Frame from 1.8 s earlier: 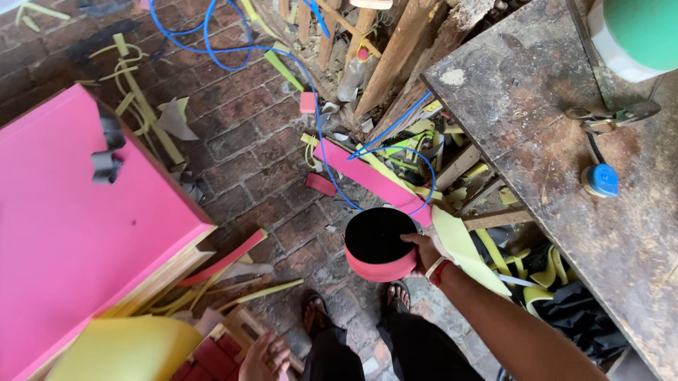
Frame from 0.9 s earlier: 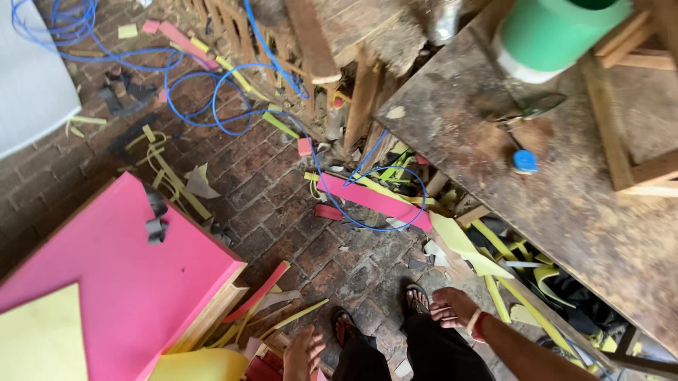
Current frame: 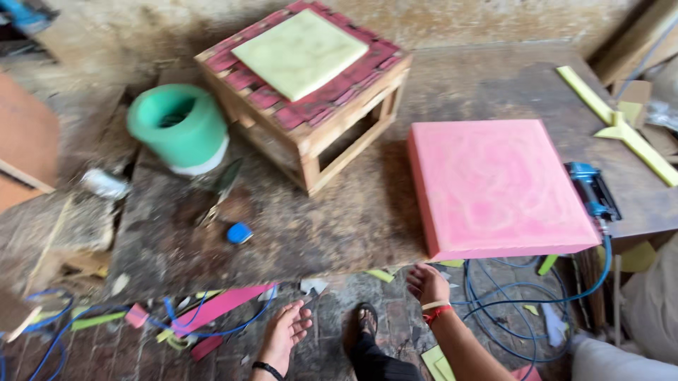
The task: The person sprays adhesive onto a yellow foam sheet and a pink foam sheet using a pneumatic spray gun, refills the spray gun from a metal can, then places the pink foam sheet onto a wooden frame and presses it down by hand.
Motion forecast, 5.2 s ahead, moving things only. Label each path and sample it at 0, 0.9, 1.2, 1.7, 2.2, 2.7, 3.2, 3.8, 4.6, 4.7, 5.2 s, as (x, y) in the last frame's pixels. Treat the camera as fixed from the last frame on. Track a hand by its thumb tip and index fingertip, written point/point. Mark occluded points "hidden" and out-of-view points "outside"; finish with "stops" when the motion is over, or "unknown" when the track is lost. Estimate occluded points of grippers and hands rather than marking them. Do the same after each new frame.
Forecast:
thick square pink foam block: (498, 188) (518, 177) (542, 149) (572, 145) (577, 131) (580, 101) (609, 89) (599, 129) (576, 35) (511, 42) (384, 78)
wooden stool frame with red webbing and yellow pad: (307, 95) (313, 93) (315, 90) (380, 133) (409, 197) stops
left hand: (300, 304)/(307, 301) (247, 148)/(266, 150) (277, 151)/(283, 148) (422, 214)/(411, 201) (502, 242)/(484, 237) (518, 183)/(506, 188) (554, 145)/(539, 150) (636, 167)/(638, 147) (584, 66)/(541, 27) (500, 78)/(456, 37) (296, 148)/(279, 119)
right hand: (422, 256)/(417, 254) (534, 215)/(507, 209) (582, 161)/(566, 162) (638, 97)/(635, 103) (652, 79)/(671, 99) outside/(666, 78) (569, 147)/(533, 164) (536, 192)/(504, 183) (593, 108)/(569, 97) (577, 83)/(561, 74) (480, 84)/(475, 71)

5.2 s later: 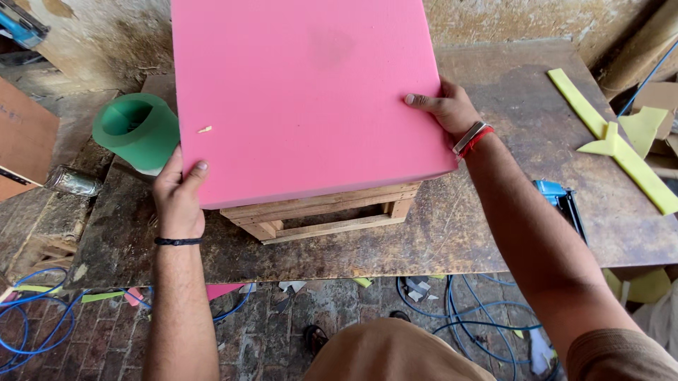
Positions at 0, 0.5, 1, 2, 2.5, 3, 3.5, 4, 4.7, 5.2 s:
thick square pink foam block: (309, 90) (309, 102) (306, 102) (315, 104) (329, 106) (330, 106) (327, 107) (321, 107) (322, 108) (305, 115)
wooden stool frame with red webbing and yellow pad: (323, 214) (323, 214) (323, 214) (323, 214) (323, 214) (323, 214) (323, 214) (323, 214) (323, 214) (350, 217)
left hand: (205, 161)/(191, 133) (215, 164)/(206, 142) (212, 167)/(200, 143) (221, 169)/(212, 146) (228, 167)/(216, 143) (229, 169)/(217, 145) (230, 172)/(220, 152) (233, 171)/(209, 141) (293, 172)/(283, 142) (340, 190)/(318, 152)
right hand: (406, 97)/(415, 80) (399, 103)/(411, 83) (397, 105)/(407, 87) (400, 110)/(408, 86) (410, 107)/(419, 80) (411, 110)/(420, 82) (410, 111)/(421, 81) (318, 167)/(312, 128) (300, 182)/(303, 143) (444, 144)/(423, 146)

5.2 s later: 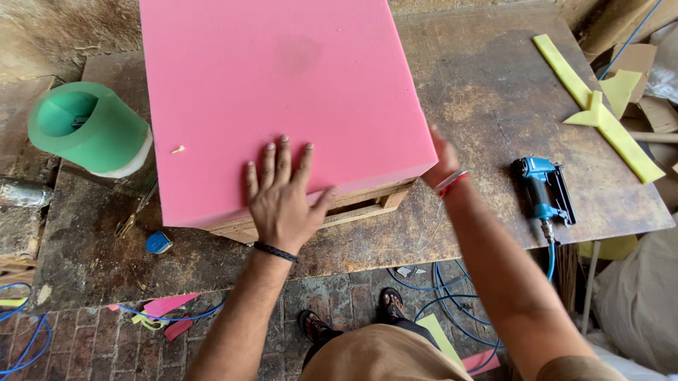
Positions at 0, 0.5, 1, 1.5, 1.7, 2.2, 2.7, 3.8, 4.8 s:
thick square pink foam block: (281, 101) (257, 105) (232, 156) (228, 154) (224, 160) (221, 162) (220, 165) (207, 158) (235, 148)
wooden stool frame with red webbing and yellow pad: (339, 210) (313, 223) (347, 200) (356, 200) stops
left hand: (328, 185)/(300, 144) (256, 189)/(257, 168) (183, 243)/(139, 224) (292, 170)/(262, 127) (314, 161)/(292, 114) (352, 138)/(338, 90) (357, 134)/(346, 72) (350, 97)/(358, 84) (331, 141)/(314, 110)
right hand: (433, 124)/(410, 126) (373, 175)/(359, 181) (397, 141)/(391, 145) (343, 48)/(338, 38) (334, 70)/(335, 61) (341, 80)/(335, 68) (371, 67)/(359, 69) (358, 105)/(342, 112) (361, 91)/(346, 97)

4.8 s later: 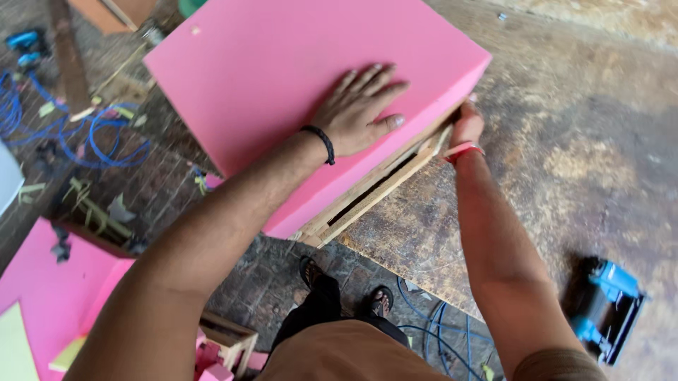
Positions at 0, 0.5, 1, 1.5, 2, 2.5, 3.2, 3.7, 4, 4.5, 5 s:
thick square pink foam block: (312, 85) (323, 83) (324, 86) (337, 98) (338, 87) (507, 186) (461, 204) (453, 199) (453, 198) (438, 190) (439, 199)
wooden stool frame with red webbing and yellow pad: (376, 190) (376, 190) (376, 190) (376, 190) (250, 182) (380, 193) (335, 220) (334, 220) (330, 223) (272, 208) (272, 208)
left hand: (396, 122)/(400, 84) (330, 174)/(332, 142) (312, 194)/(323, 169) (286, 101)/(298, 77) (237, 69)/(231, 53) (306, 227)/(322, 228) (333, 188)/(350, 167) (335, 192)/(353, 180) (337, 186)/(348, 176) (384, 41)/(395, 11) (386, 81)/(392, 39)
right hand: (469, 90)/(452, 88) (522, 55)/(518, 57) (335, 125)/(348, 78) (277, 176)/(290, 107) (295, 182)/(279, 119) (546, 295)/(621, 237) (427, 109)/(483, 77) (347, 85)/(378, 45) (327, 84)/(350, 47) (356, 67)/(370, 23) (369, 148)/(407, 103)

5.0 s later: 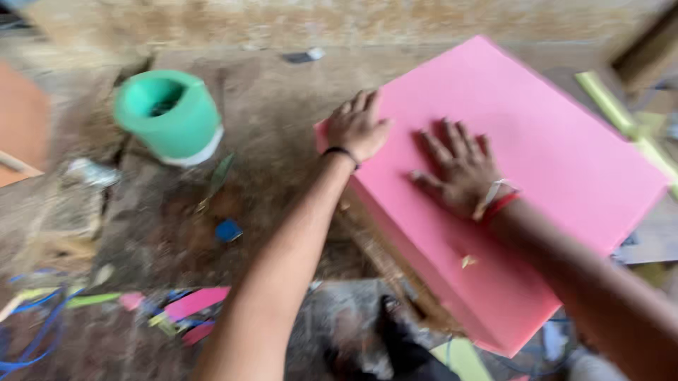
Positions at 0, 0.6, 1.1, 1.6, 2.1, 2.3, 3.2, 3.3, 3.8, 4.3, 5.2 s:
thick square pink foam block: (493, 185) (491, 170) (455, 147) (442, 111) (443, 115) (452, 110) (510, 131) (521, 127) (540, 136) (541, 141) (527, 125)
wooden stool frame with red webbing and yellow pad: (392, 259) (392, 259) (406, 255) (447, 230) (447, 230) (447, 230) (459, 237) (454, 233) stops
left hand: (390, 116)/(373, 84) (391, 112)/(367, 80) (359, 116)/(312, 99) (383, 155)/(347, 124) (379, 158)/(346, 129) (374, 162)/(345, 134) (516, 143)/(522, 117) (500, 116)/(502, 79) (462, 135)/(468, 105) (505, 103)/(497, 74) (472, 142)/(476, 104)
right hand: (418, 172)/(426, 125) (415, 210)/(416, 147) (529, 194)/(518, 165) (438, 97)/(447, 63) (453, 126)/(464, 72) (518, 125)/(536, 83) (526, 126)/(536, 94) (516, 142)/(524, 107) (510, 132)/(553, 91) (494, 141)/(525, 113) (557, 188)/(601, 161)

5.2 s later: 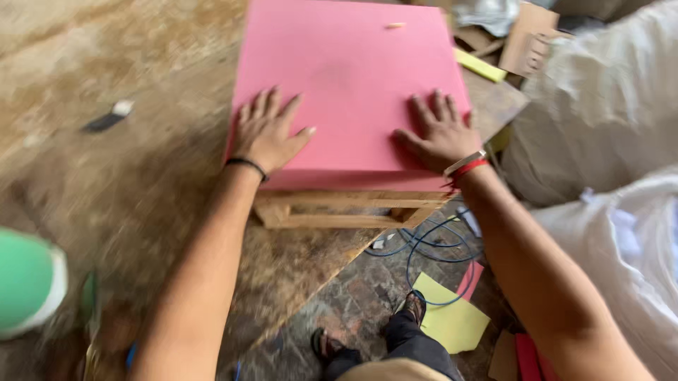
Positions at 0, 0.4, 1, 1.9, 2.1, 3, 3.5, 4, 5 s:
thick square pink foam block: (347, 90) (363, 89) (353, 88) (337, 108) (340, 98) (373, 345) outside (363, 343) (353, 355)
wooden stool frame with red webbing and yellow pad: (344, 210) (344, 210) (344, 210) (371, 215) (358, 218) hidden hidden hidden hidden
left hand: (315, 126)/(299, 90) (284, 99)/(263, 70) (308, 117)/(291, 82) (322, 162)/(263, 174) (344, 160)/(274, 189) outside outside (407, 368)/outside (350, 360)/outside
right hand: (396, 129)/(414, 90) (398, 126)/(416, 90) (395, 131)/(413, 94) (333, 24)/(334, 5) (324, 14)/(326, 26) (314, 220)/(310, 226) (282, 293)/(279, 294) (328, 294)/(324, 284) (356, 369)/(303, 367)

